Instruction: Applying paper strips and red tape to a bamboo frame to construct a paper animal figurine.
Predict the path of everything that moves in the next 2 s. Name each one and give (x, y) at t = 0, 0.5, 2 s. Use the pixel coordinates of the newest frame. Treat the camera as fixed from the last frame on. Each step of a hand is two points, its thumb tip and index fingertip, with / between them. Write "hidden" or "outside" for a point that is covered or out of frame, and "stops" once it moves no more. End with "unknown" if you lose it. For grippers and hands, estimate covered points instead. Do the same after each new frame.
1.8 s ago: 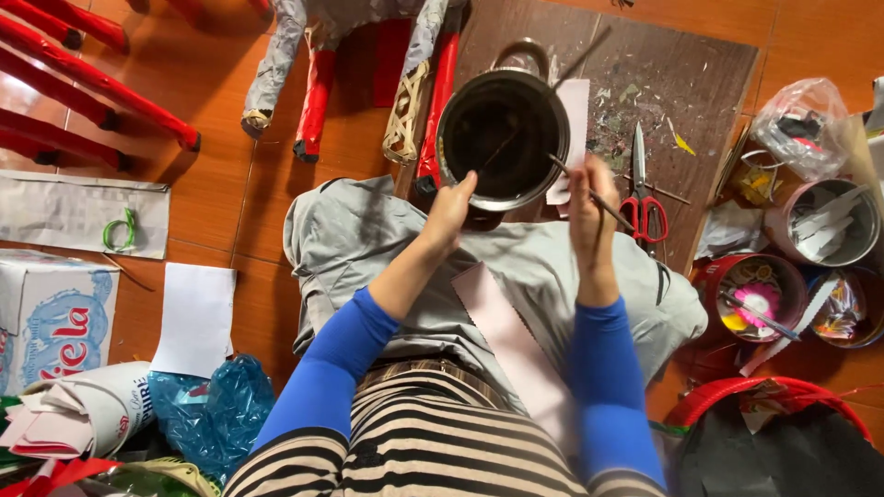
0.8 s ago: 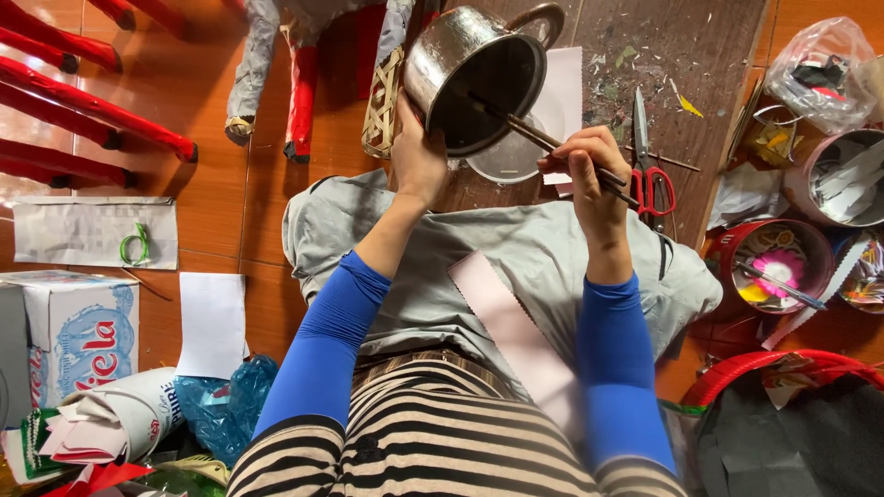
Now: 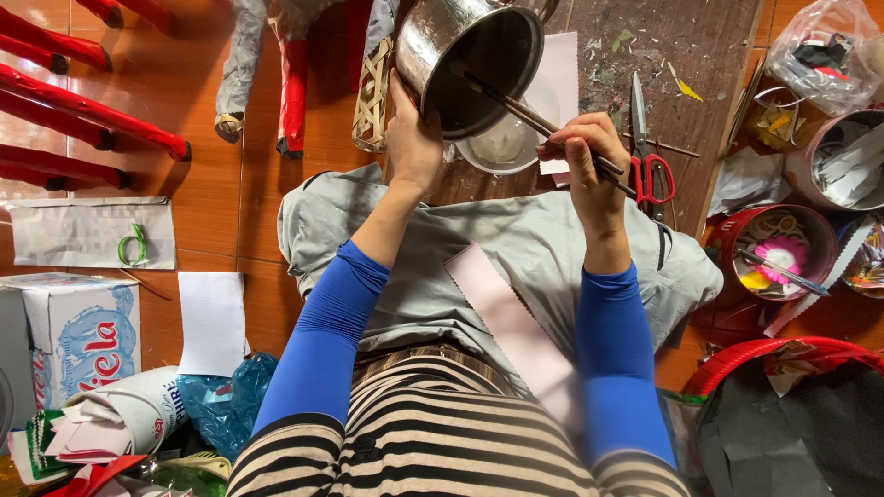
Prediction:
metal pot: (467, 62) (455, 41) outside
long dark glue stick: (541, 127) (569, 93) (820, 7)
thin brown glue stick: (555, 142) (577, 114) (820, 19)
left hand: (449, 97)/(384, 71) (426, 85)/(436, 92) (725, 12)/(742, 31)
right hand: (572, 139)/(554, 138) (661, 127)/(622, 119) (864, 100)/(877, 75)

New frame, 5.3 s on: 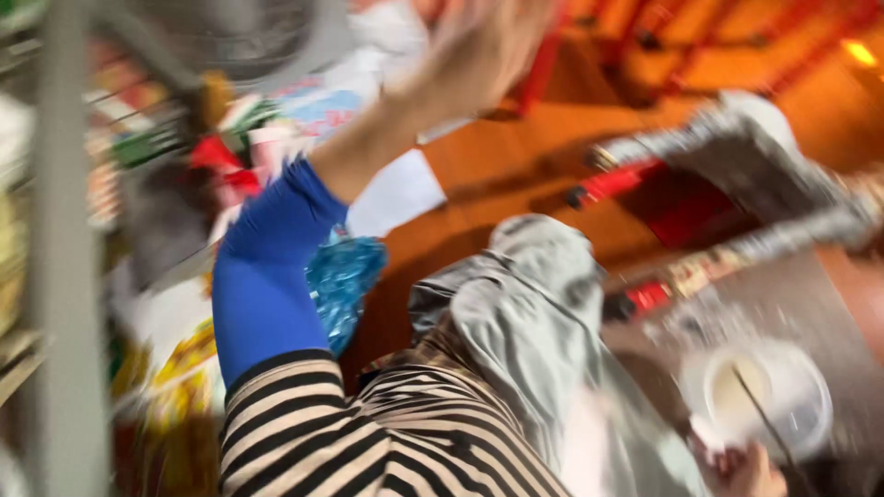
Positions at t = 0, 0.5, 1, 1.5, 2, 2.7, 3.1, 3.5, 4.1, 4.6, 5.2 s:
thin brown glue stick: hidden outside (858, 408) outside hidden hidden hidden hidden hidden hidden hidden
clear plastic tub: hidden (857, 454) (863, 368) outside hidden hidden hidden hidden hidden hidden hidden
paper-covered bamboo animal frame: (746, 159) (746, 159) (746, 159) (746, 159) (746, 159) (764, 154) (780, 208) (782, 218) (790, 231) stops
black paper square: hidden hidden hidden hidden hidden hidden hidden hidden outside (680, 480) (583, 383)
black paper sheet: outside outside outside outside outside outside outside outside outside (628, 417) outside
left hand: (502, 114)/(514, 80) (577, 236)/(579, 231) (590, 235)/(586, 233) (584, 236)/(581, 234) (589, 236)/(587, 235) (687, 235)/(693, 233) (660, 267)/(669, 263) (596, 275)/(611, 276) (582, 338)/(589, 345) (593, 406)/(611, 407) (567, 348)/(578, 345)

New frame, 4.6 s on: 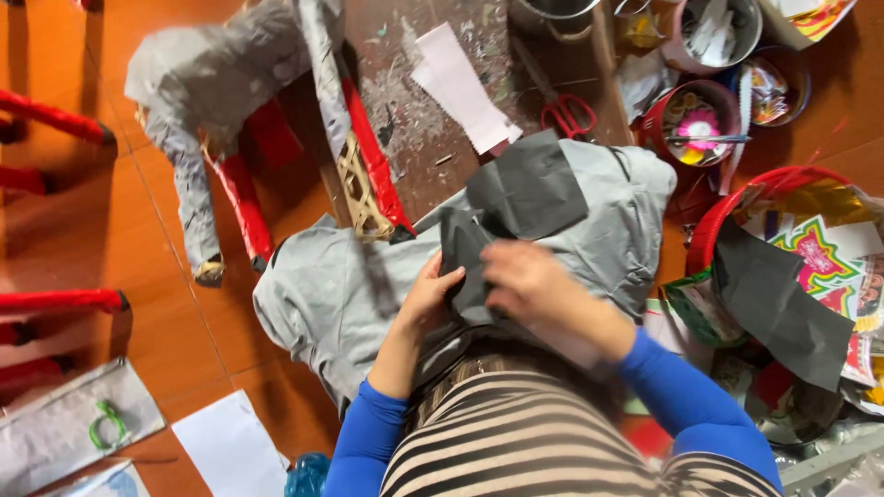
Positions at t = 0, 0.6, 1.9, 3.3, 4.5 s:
paper-covered bamboo animal frame: (235, 76) (235, 76) (235, 76) (235, 76) (227, 93)
black paper square: (525, 191) (444, 272) (365, 236) (375, 232) (405, 225)
black paper sheet: (470, 255) (768, 161) (739, 204) stops
left hand: (464, 270)/(465, 244) (409, 292)/(407, 271) (343, 254)/(381, 239) (380, 239)/(379, 224) (394, 200)/(374, 180)
right hand: (495, 300)/(492, 274) (780, 224)/(787, 200) (419, 264)/(409, 252) (388, 213)/(393, 202) (461, 244)/(462, 254)

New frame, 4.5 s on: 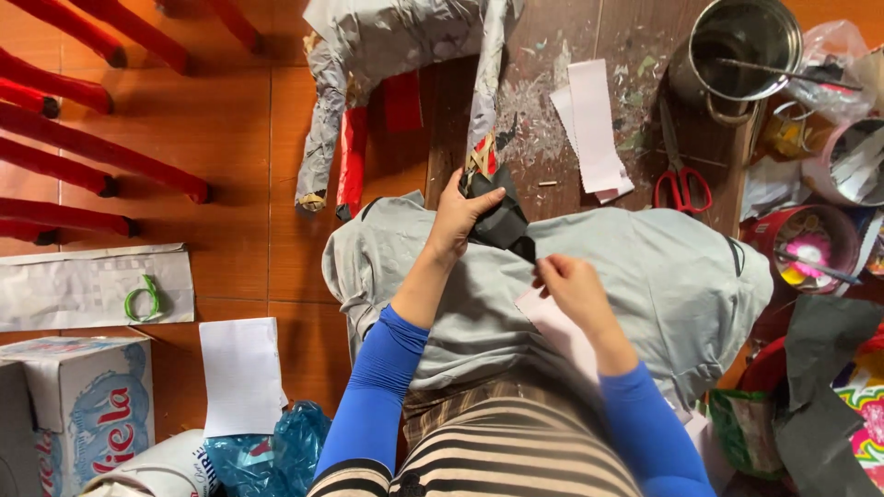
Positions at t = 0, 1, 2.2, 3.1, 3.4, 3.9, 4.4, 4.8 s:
paper-covered bamboo animal frame: (407, 30) (407, 44) (412, 23) outside outside outside (418, 1) (415, 42)
black paper square: (497, 218) (492, 214) (478, 213) (477, 201) (479, 205) (476, 216) (486, 202) (463, 230)
red strip with white backing: hidden hidden hidden (685, 221) (751, 102) (685, 129) (655, 207) (568, 198)
left hand: (502, 192)/(486, 164) (499, 191)/(492, 174) (489, 179)/(483, 180) (483, 173)/(489, 180) (485, 171)/(495, 169) (468, 172)/(485, 188) (469, 155)/(502, 187) (404, 186)/(439, 188)
right hand: (542, 259)/(537, 268) (506, 216)/(504, 205) (544, 273)/(554, 250) (697, 183)/(691, 164) outside/(789, 3) (698, 41)/(688, 30) (553, 193)/(545, 159) (482, 223)/(461, 198)

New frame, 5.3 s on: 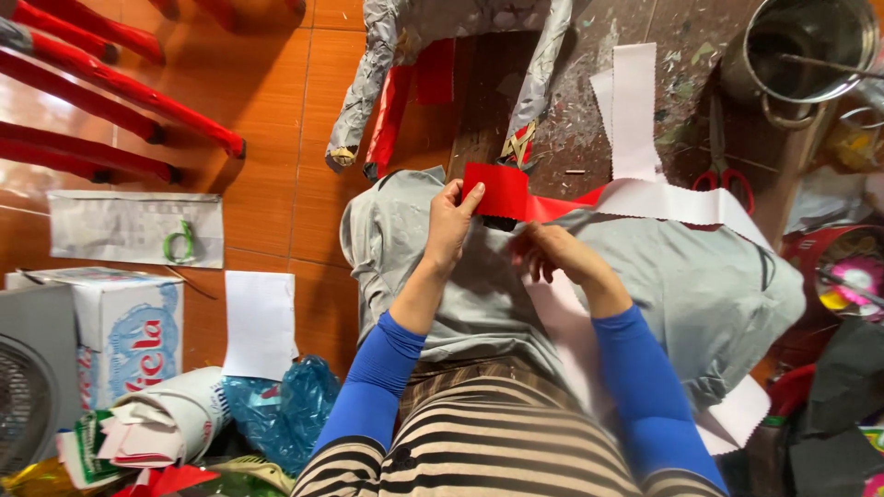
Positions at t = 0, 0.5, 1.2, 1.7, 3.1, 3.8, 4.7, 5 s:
paper-covered bamboo animal frame: (463, 17) (463, 17) (462, 9) (468, 6) outside outside outside outside
red strip with white backing: (601, 200) (633, 199) (622, 190) (629, 201) (573, 46) (606, 120) (569, 105) (565, 109)
left hand: (480, 184)/(483, 187) (483, 189)/(479, 180) (524, 202)/(512, 177) (501, 184)/(516, 180) (578, 139)/(594, 113) (525, 181)/(509, 152) (513, 130)/(465, 70) (485, 98)/(476, 110)
right hand: (533, 221)/(526, 254) (544, 207)/(544, 190) (545, 223)/(536, 240) (505, 171)/(499, 170) (509, 184)/(533, 152) (544, 187)/(532, 200) (518, 125)/(504, 125) (519, 120)/(500, 128)

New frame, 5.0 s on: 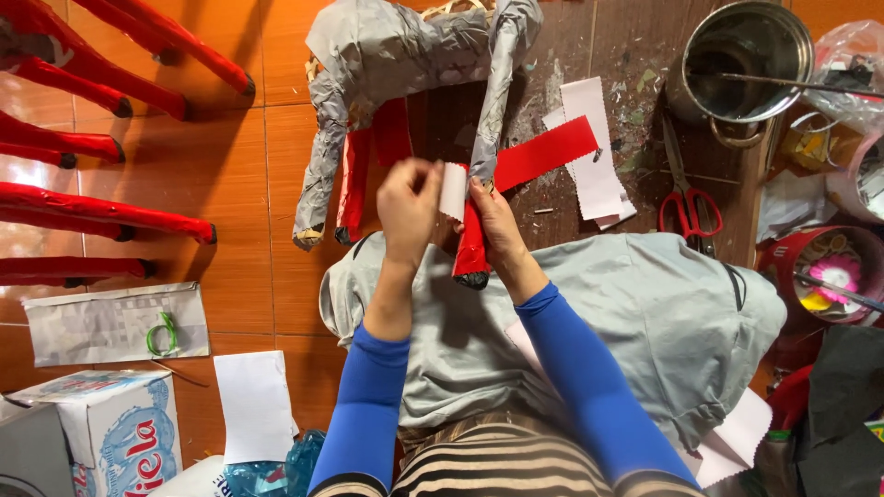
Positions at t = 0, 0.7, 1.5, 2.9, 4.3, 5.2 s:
paper-covered bamboo animal frame: (414, 48) (388, 65) (410, 56) (410, 54) (422, 57) (412, 52)
red strip with white backing: (518, 163) (500, 79) (543, 181) (522, 67) (483, 164) (536, 111)
left hand: (439, 166)/(433, 176) (510, 156)/(505, 98) (493, 202)/(457, 159) (533, 131)/(524, 67) (511, 187)/(466, 135) (523, 115)/(497, 39)
right hand: (476, 177)/(461, 184) (471, 206)/(483, 188) (590, 190)/(583, 189) (494, 187)/(502, 164) (488, 122)/(474, 134) (514, 134)/(508, 138)

